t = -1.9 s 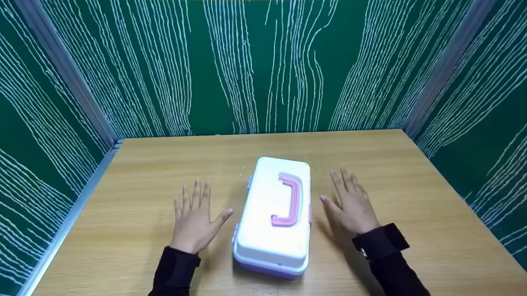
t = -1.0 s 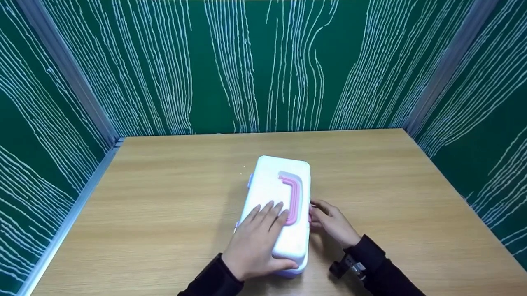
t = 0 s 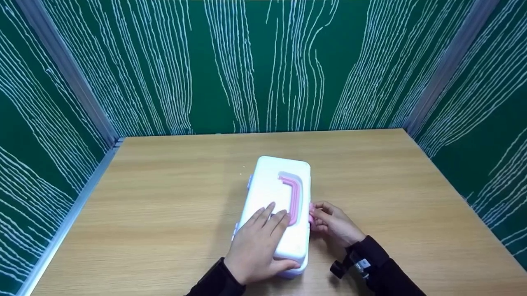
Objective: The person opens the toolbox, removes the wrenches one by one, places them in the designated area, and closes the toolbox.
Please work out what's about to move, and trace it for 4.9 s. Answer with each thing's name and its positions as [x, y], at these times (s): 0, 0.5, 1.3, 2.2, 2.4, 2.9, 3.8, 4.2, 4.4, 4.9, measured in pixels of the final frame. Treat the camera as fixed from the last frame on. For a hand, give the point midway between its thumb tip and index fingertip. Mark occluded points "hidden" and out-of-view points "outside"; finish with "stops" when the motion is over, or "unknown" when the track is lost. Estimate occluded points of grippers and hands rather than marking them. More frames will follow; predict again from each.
right hand: [319, 208] [321, 207] [330, 210] [318, 218] [315, 218] [319, 212] [318, 211] stops

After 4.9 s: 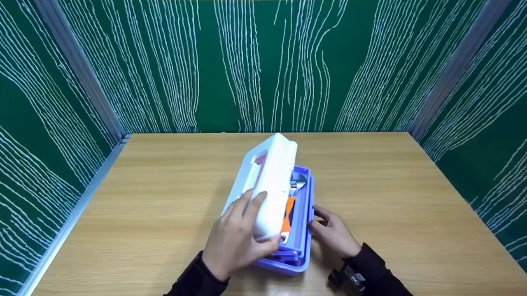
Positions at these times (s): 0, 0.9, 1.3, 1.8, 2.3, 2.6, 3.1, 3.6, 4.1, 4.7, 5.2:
white and purple plastic toolbox: [270, 208] [256, 208] [249, 207] [245, 208] stops
left hand: [283, 213] [204, 194] [190, 200] [187, 216] [189, 225] [189, 227] [180, 212] [202, 166] [222, 170] [218, 181] [219, 178]

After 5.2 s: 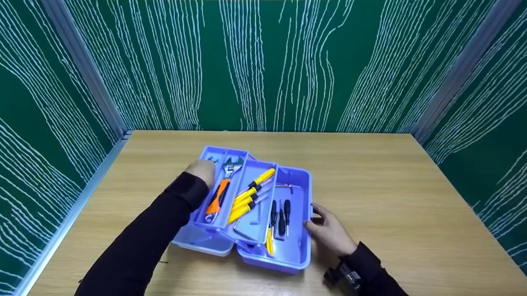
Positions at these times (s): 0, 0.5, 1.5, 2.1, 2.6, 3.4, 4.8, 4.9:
silver open-ended wrench: [204, 178] [204, 178] [204, 178] [198, 172] [245, 170] [282, 198] [357, 197] [357, 200]
left hand: [220, 177] [221, 176] [216, 177] [215, 166] [254, 169] [290, 201] [198, 184] [197, 187]
right hand: [315, 210] [315, 210] [315, 210] [322, 200] [310, 186] [288, 204] [365, 194] [365, 196]

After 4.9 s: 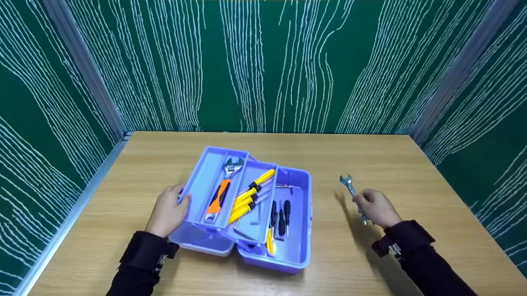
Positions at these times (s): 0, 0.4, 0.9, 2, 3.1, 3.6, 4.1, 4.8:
silver open-ended wrench: [356, 200] [354, 206] [355, 209] [351, 215] hidden [351, 214] stops
left hand: [198, 187] [197, 187] [197, 188] [197, 187] [196, 188] [195, 188] [196, 188] [235, 169]
right hand: [364, 196] [362, 204] [364, 206] [363, 219] [333, 184] [315, 196] [315, 199] [314, 202]

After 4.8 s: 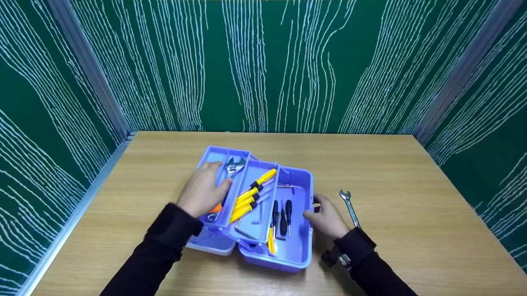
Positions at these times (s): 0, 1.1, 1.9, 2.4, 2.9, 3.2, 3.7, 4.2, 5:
orange-handled adjustable wrench: [224, 189] [225, 187] [223, 182] [221, 182] [224, 174] [245, 174] [285, 193] [296, 196] [344, 192]
left hand: [236, 169] [242, 188] [239, 184] [239, 179] [240, 172] [259, 168] [296, 188] [306, 194] [242, 179]
right hand: [316, 202] [316, 203] [317, 202] [317, 202] [326, 189] [326, 176] [300, 189] [303, 192] [351, 184]

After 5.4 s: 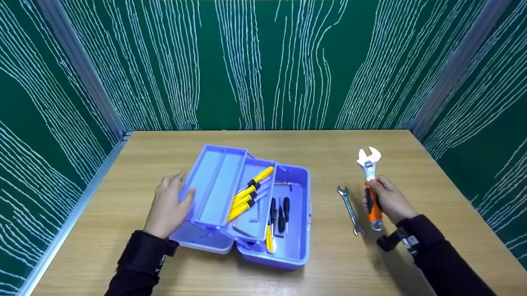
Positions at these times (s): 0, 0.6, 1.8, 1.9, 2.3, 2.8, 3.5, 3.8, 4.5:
orange-handled adjustable wrench: [371, 188] [390, 200] [389, 209] stops
left hand: [201, 177] [196, 186] [194, 188] [194, 188] [195, 188] [194, 188] [194, 188] [189, 185] [197, 211]
right hand: [379, 181] [395, 195] [398, 209] [397, 210] [396, 208] [366, 179] [315, 198] stops

